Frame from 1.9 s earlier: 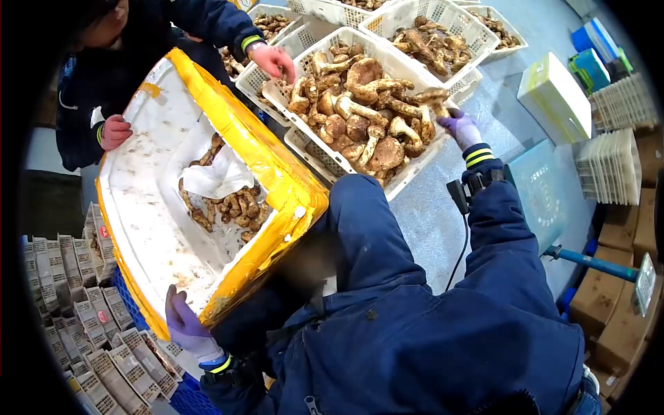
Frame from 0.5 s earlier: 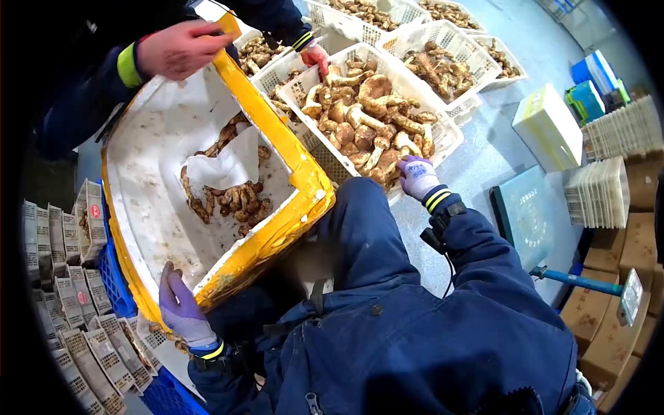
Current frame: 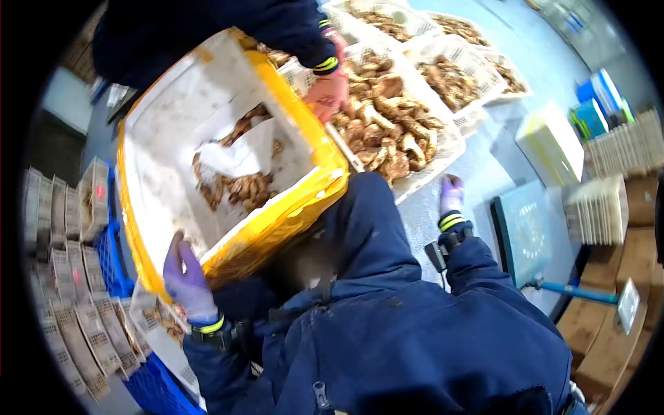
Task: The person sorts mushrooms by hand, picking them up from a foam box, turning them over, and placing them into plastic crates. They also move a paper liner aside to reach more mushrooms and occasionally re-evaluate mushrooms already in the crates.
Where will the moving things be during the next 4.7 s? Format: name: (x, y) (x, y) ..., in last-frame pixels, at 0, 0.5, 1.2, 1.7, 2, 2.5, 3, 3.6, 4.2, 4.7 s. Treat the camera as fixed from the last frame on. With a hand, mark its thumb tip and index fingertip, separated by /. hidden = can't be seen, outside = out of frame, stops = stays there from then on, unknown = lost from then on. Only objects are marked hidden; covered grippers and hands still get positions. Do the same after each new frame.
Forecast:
white foam box with yellow tape: (228, 166) (231, 164) (220, 173) (229, 169) (226, 168) (226, 168) (230, 160) (223, 186) (204, 218) (195, 217)
left hand: (183, 245)/(179, 235) (182, 246)/(177, 236) (234, 391)/(232, 388) (305, 394)/(316, 390) (258, 370)/(264, 367) (166, 332)/(164, 319) (192, 239)/(190, 230) (154, 269)/(152, 252) (148, 268)/(160, 276) (142, 270)/(133, 286)
right hand: (441, 177)/(442, 177) (441, 134)/(440, 126) (253, 206)/(243, 192) (254, 215)/(255, 205) (345, 145)/(343, 124) (414, 201)/(415, 201) (386, 187)/(383, 192) (144, 130)/(149, 128) (247, 230)/(236, 230) (238, 227)/(240, 222)

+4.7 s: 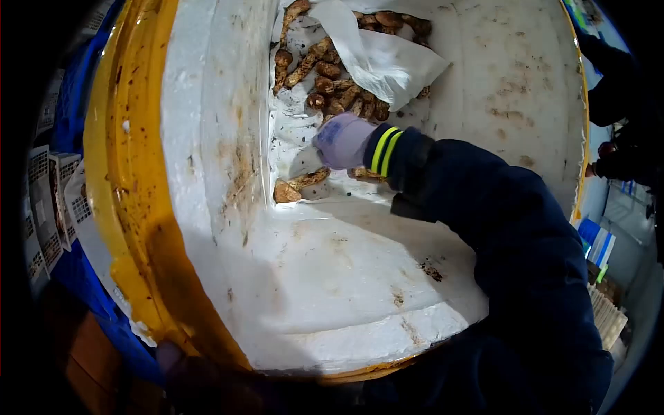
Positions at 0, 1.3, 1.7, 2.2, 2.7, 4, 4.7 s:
white foam box with yellow tape: (342, 171) (335, 171) (419, 123) (473, 123) (473, 123) (488, 132) (507, 189)
mushroom with wide flat cap: (298, 186) (300, 172) (458, 14) outside (536, 407) (493, 189) hidden
left hand: (165, 328)/(155, 390) (284, 387)/(249, 366) outside/(255, 412) outside outside (443, 328)/(421, 285) (444, 402)/(453, 355)
right hand: (323, 163)/(322, 151) (321, 177)/(314, 165) (483, 56)/(463, 58) outside (527, 409)/outside (499, 188)/(492, 190) (631, 196)/(632, 175)

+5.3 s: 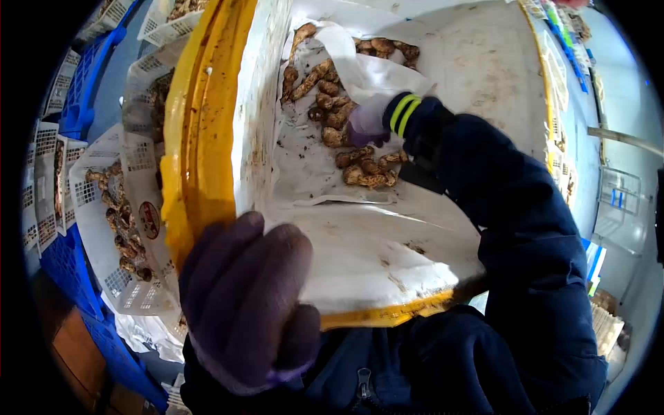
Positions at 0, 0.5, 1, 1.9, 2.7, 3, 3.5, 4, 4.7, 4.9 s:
white foam box with yellow tape: (358, 145) (352, 149) (351, 146) (395, 114) (347, 138) (373, 118) (413, 97) (413, 97) (431, 121) (415, 106)
white paper liner: (368, 71) (368, 71) (368, 71) (348, 88) (349, 70) stops
mushroom with round cap and thick stem: (366, 177) (366, 177) (359, 168) (379, 284) (323, 174) (325, 129) hidden hidden (544, 246) (479, 225)
left hand: (313, 305)/(290, 245) (312, 325)/(291, 250) (306, 321)/(293, 249) (206, 305)/(196, 257) (229, 282)/(211, 236) (225, 270)/(207, 220) (451, 414)/(473, 359) (481, 399)/(478, 378) (429, 312)/(414, 257) (378, 238)/(358, 201)
right hand: (374, 146)/(370, 142) (371, 161)/(372, 158) (374, 177)/(374, 172) (405, 127)/(395, 121) (337, 172)/(332, 167) (345, 143)/(347, 135) (550, 404)/outside (540, 384)/(515, 400) (513, 202)/(501, 200) (458, 202)/(451, 208)

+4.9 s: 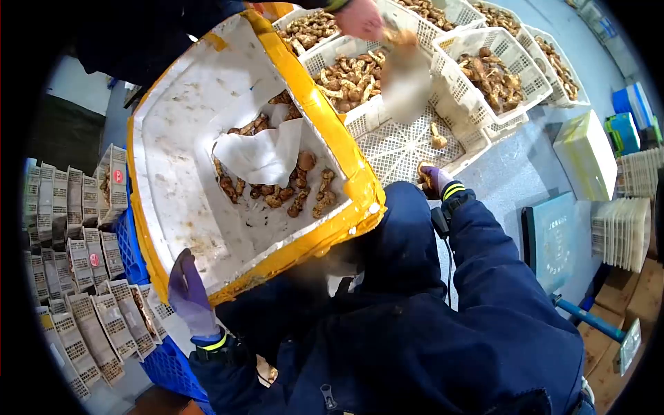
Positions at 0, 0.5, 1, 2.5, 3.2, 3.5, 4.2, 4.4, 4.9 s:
white foam box with yellow tape: (251, 161) (251, 173) (210, 201) (183, 205) (190, 229) (190, 229) (210, 194) (235, 169) (236, 174)
white paper liner: (261, 153) (261, 153) (263, 159) (273, 112) stops
mushroom with large mottled cap: hidden hidden hidden (197, 186) (157, 296) (176, 315) (375, 129) (420, 137) (427, 135)
left hand: (185, 262)/(184, 252) (182, 264)/(183, 254) (170, 284)/(160, 271) (166, 284)/(157, 272) (172, 339)/(183, 317) (212, 356)/(192, 332) (165, 300)/(153, 285) (175, 271)/(169, 263) (175, 268)/(172, 258)
right hand: (419, 168)/(417, 179) (439, 85)/(431, 72) (176, 198)/(171, 204) (184, 174)/(184, 175) (186, 317)/(168, 294) (194, 331)/(182, 321) (392, 156)/(343, 150) (418, 127)/(420, 136) (431, 116)/(422, 124)

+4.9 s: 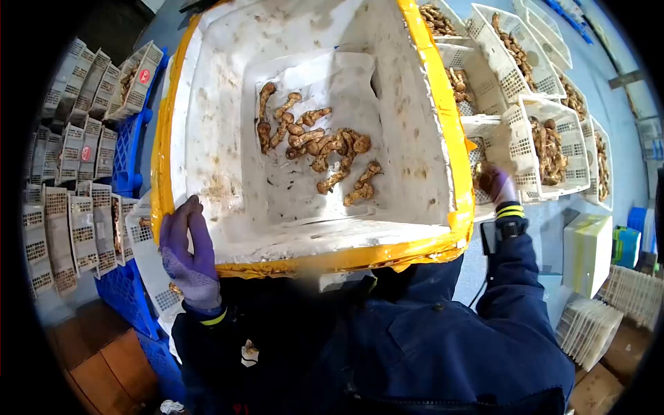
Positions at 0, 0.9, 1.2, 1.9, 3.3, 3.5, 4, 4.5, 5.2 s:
white foam box with yellow tape: (313, 135) (250, 159) (253, 158) (261, 156) (294, 120) stops
mushroom with ball cap and curved stem: (358, 146) (326, 147) (332, 147) (324, 149) (162, 253) (172, 297) (179, 325) (181, 341) (223, 377)
left hand: (195, 216)/(194, 203) (184, 235)/(181, 212) (185, 233)/(182, 214) (187, 237)/(184, 218) (163, 283)/(180, 257) (197, 334)/(190, 312) (195, 326)/(213, 297) (212, 346)/(208, 313) (209, 367)/(259, 360)
right hand: (492, 162)/(480, 164) (325, 146)/(330, 140) (327, 144)/(334, 141) (334, 160)/(325, 148) (195, 310)/(185, 279) (219, 354)/(189, 326) (245, 387)/(218, 375) (241, 389)/(203, 383) (225, 399)/(194, 379)

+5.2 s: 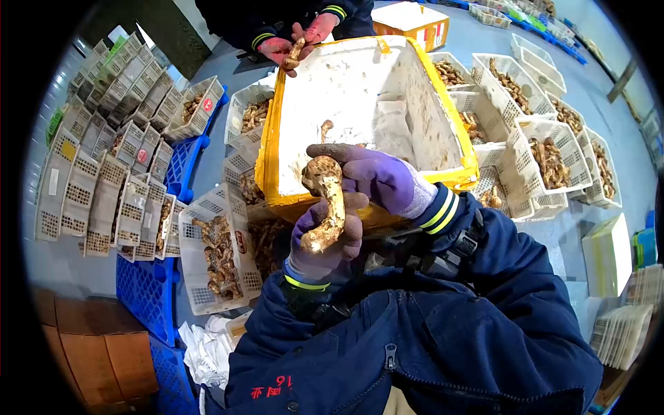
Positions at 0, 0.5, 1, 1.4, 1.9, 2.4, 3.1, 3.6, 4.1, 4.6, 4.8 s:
white foam box with yellow tape: (363, 130) (363, 130) (363, 130) (363, 130) (363, 130) (350, 153) (346, 163) (343, 163) (347, 160) (359, 129) (354, 128)
mushroom with ball cap and curved stem: (330, 202) (338, 198) (330, 195) (210, 208) hidden hidden hidden hidden hidden hidden hidden
small brown mushroom: (305, 120) (305, 120) (305, 120) (305, 120) (305, 120) (305, 120) (311, 123) (315, 126) (309, 122) (305, 119) (282, 139)
left hand: (315, 205)/(359, 195) (329, 198)/(354, 208) (333, 199)/(333, 192) (215, 212)/(218, 207) (241, 196)/(246, 189) (267, 170)/(265, 157) (267, 171)/(269, 169) (265, 166)/(268, 168) (267, 170)/(269, 166) (268, 167)/(267, 156) (269, 171)/(267, 159)
right hand: (340, 189)/(316, 183) (351, 180)/(323, 156) (346, 175)/(321, 150) (345, 129)/(331, 125) (341, 136)/(340, 138) (379, 149)/(373, 145) (361, 157)/(362, 153) (354, 150)/(353, 142) (355, 151)/(360, 145) (398, 151)/(393, 151) (378, 155)/(384, 149)

